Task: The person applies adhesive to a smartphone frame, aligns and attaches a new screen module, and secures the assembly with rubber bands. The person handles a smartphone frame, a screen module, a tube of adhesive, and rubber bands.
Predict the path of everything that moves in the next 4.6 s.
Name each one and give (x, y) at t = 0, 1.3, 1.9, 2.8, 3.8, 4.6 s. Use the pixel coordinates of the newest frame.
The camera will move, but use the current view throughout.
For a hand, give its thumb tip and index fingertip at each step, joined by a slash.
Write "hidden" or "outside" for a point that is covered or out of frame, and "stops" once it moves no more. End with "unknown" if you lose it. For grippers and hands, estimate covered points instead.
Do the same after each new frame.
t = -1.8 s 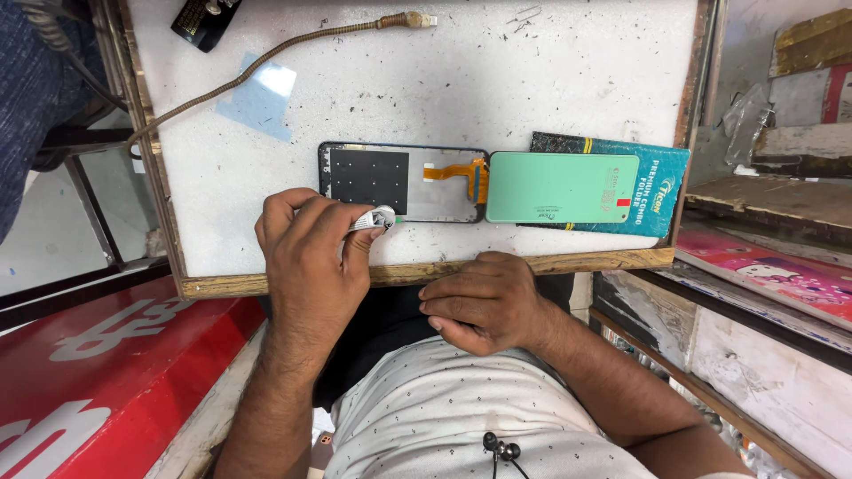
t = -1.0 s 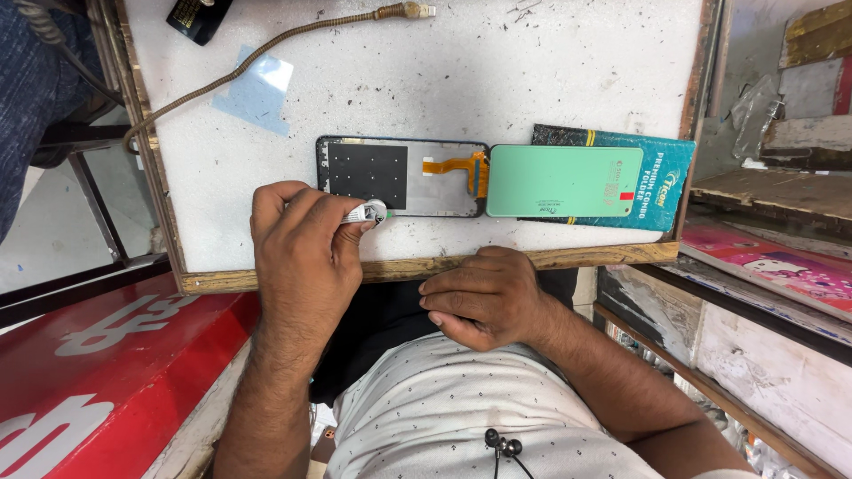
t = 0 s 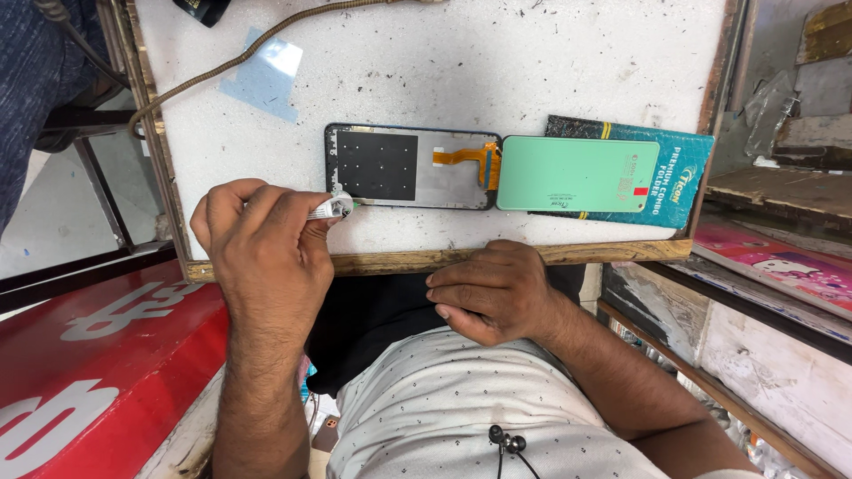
white adhesive tube with green nozzle: (334, 206) (307, 193) (307, 180) (295, 210) (306, 208) (305, 199)
left hand: (308, 217)/(322, 199) (290, 203)/(289, 194) (289, 193)/(288, 184) (300, 218)/(285, 200) (282, 217)/(295, 204) (275, 210)/(295, 195)

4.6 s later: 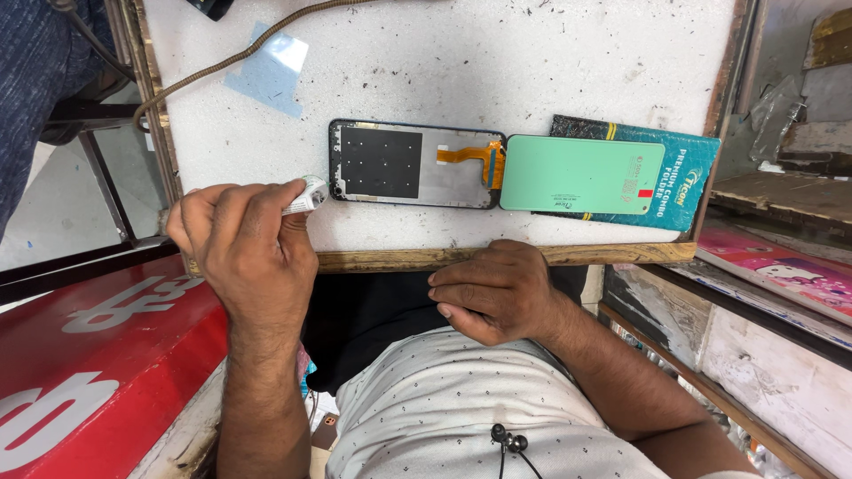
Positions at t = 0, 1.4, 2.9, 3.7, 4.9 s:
white adhesive tube with green nozzle: (309, 196) (316, 211) (361, 210) (392, 214) (441, 215)
left hand: (279, 206)/(299, 192) (295, 218)/(309, 203) (344, 213)/(352, 203) (380, 215)/(383, 203) (412, 218)/(432, 205)

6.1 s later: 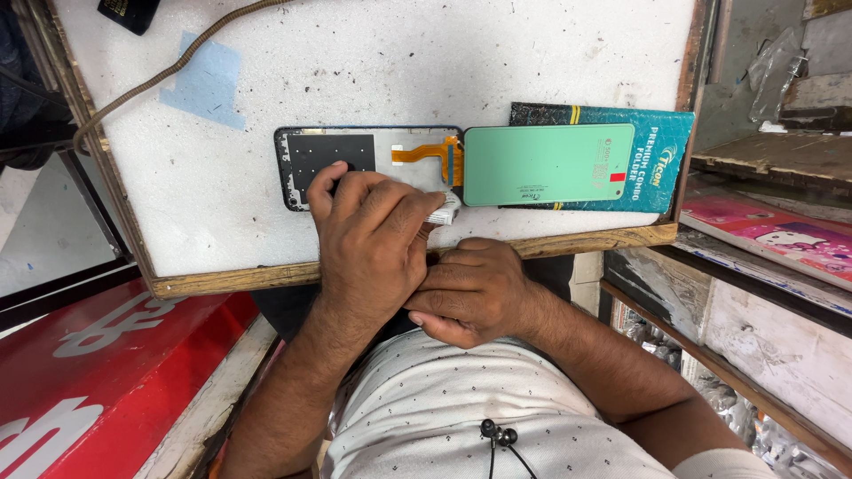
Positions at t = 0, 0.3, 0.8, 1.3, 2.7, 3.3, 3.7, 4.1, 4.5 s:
white adhesive tube with green nozzle: (445, 209) (445, 205) (297, 229) (203, 218) (178, 230) (178, 230) (183, 228) (188, 227) (206, 245)
smartphone frame: (369, 165) (369, 165) (369, 165) (369, 165) (369, 165) (364, 168) (354, 137) stops
screen module with black front and green back: (549, 165) (549, 165) (549, 165) (549, 165) (457, 82) (407, 26) outside outside outside
left hand: (423, 211)/(436, 200) (423, 207)/(436, 196) (301, 233)/(284, 200) (194, 206)/(178, 187) (425, 164)/(410, 149) (364, 248)/(312, 207) (272, 166)/(235, 121) (179, 241)/(159, 208) (183, 253)/(215, 212)
right hand: (412, 312)/(413, 304) (412, 313)/(413, 304) (413, 310)/(408, 305) (468, 286)/(464, 279) (496, 150)/(466, 60) (425, 59)/(369, 27) (439, 15)/outside outside outside

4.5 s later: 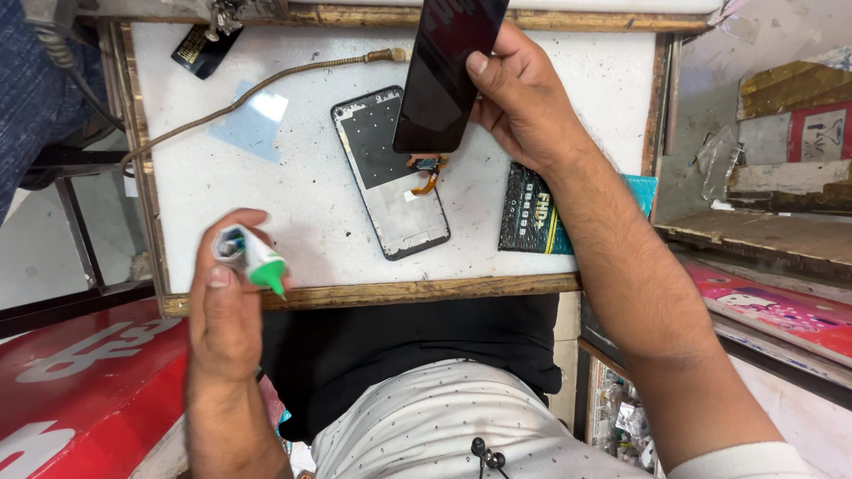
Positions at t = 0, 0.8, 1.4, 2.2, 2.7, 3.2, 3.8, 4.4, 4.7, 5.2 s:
white adhesive tube with green nozzle: (249, 255) (349, 264) (362, 256) (365, 256) (374, 252) (382, 251) (390, 249) (400, 246) (407, 243) (415, 239)
screen module with black front and green back: (450, 53) (436, 70) (432, 73) (432, 77) (430, 79) stops
left hand: (225, 262)/(255, 230) (352, 266)/(347, 248) (359, 261)/(357, 245) (361, 260)/(358, 246) (368, 256)/(366, 243) (376, 256)/(375, 240) (382, 253)/(383, 237) (392, 248)/(393, 235) (400, 245)/(401, 232) (404, 241)/(409, 228)
right hand: (477, 60)/(452, 31) (472, 58)/(443, 44) (471, 57)/(446, 48) (471, 61)/(445, 58) stops

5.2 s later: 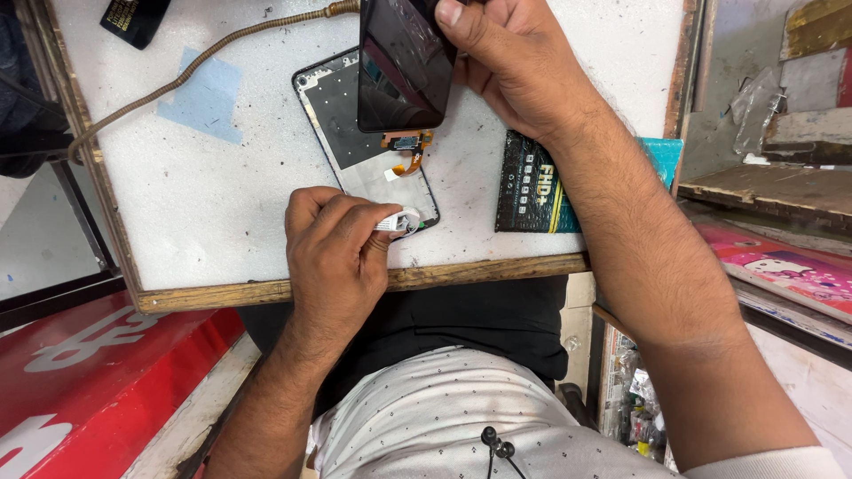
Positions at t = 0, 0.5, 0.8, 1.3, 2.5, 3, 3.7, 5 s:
white adhesive tube with green nozzle: (402, 221) (407, 219) (411, 218) (414, 212) (404, 201) (403, 200) (354, 221) (360, 250)
left hand: (392, 223)/(395, 208) (399, 220)/(401, 206) (401, 217)/(405, 206) (406, 213)/(406, 199) (395, 206)/(397, 187) (393, 204)/(397, 186) (346, 231)/(352, 210) (333, 251)/(350, 238)

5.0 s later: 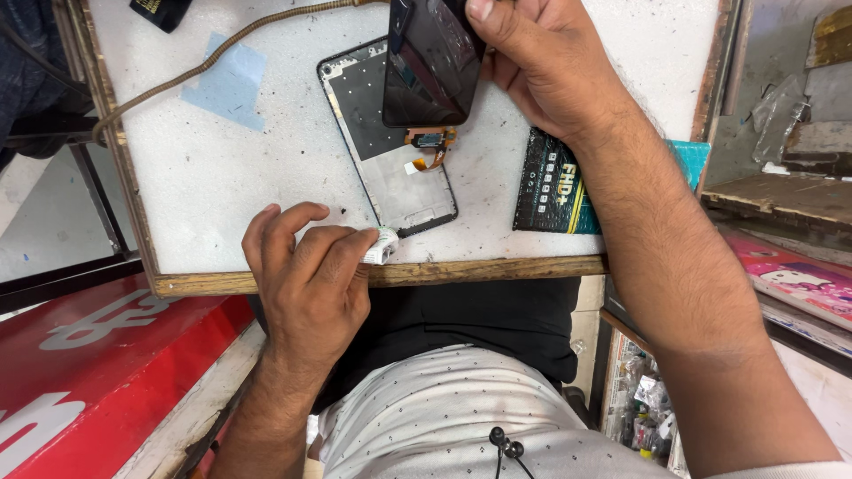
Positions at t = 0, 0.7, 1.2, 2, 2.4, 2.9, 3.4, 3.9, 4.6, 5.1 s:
white adhesive tube with green nozzle: (381, 246) (404, 237) (419, 229) (438, 226) (317, 195) (172, 189) (160, 194) stops
smartphone frame: (387, 138) (387, 138) (387, 138) (387, 138) (387, 138) (387, 138) (387, 138) (387, 138) (417, 149) (427, 176)
screen module with black front and green back: (435, 36) (435, 38) (433, 38) (430, 44) (436, 40) (452, 21) (415, 95) (359, 117) (331, 134) (396, 155)
left hand: (354, 246)/(372, 234) (383, 237)/(395, 224) (398, 230)/(410, 217) (415, 223)/(430, 213) (324, 197)/(309, 178) (171, 181)/(114, 164) (366, 132)/(352, 91) (329, 144)/(326, 136) (314, 180)/(305, 155) (380, 207)/(366, 183)
right hand: (484, 11)/(467, 28) (484, 9)/(458, 24) (484, 8)/(458, 29) (478, 14)/(455, 32) (483, 14)/(453, 12) (479, 22)/outside (456, 124)/(439, 103) (461, 147)/outside (430, 241)/(425, 160) (432, 230)/(461, 116)

